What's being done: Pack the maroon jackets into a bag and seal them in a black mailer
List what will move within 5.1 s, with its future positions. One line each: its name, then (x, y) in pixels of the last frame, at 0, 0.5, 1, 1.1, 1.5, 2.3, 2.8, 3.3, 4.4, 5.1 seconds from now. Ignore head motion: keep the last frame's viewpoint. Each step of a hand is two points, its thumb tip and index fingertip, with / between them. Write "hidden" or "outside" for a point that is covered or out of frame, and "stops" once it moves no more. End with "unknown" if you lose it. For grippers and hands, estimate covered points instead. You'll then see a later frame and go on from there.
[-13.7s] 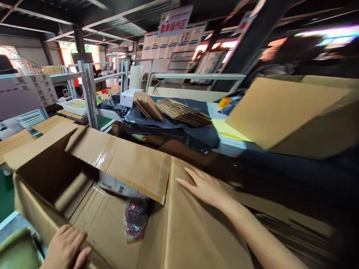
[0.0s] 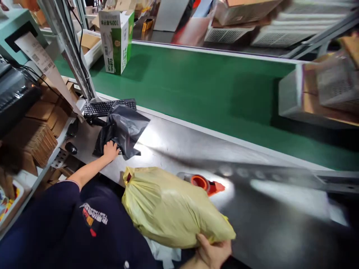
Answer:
yellow drawstring bag: (171, 209) (145, 194) (143, 188) (149, 190) (149, 190) (149, 190) (149, 190) (149, 182) (152, 175) (154, 172)
black plastic mailer: (122, 131) (141, 132) (142, 126) (142, 124) (143, 131) (150, 143) (151, 143) (161, 137) (161, 132) (167, 131)
left hand: (119, 149)/(115, 145) (133, 158)/(136, 148) (137, 141)/(140, 142) (139, 142)/(142, 141) (130, 151)/(132, 149) (122, 151)/(127, 151) unknown
right hand: (196, 227)/(203, 210) (166, 189)/(171, 176) (154, 160)/(164, 150) (148, 152)/(158, 140) (174, 161)/(174, 153) (176, 173)/(174, 165) (180, 174)/(176, 173) unknown

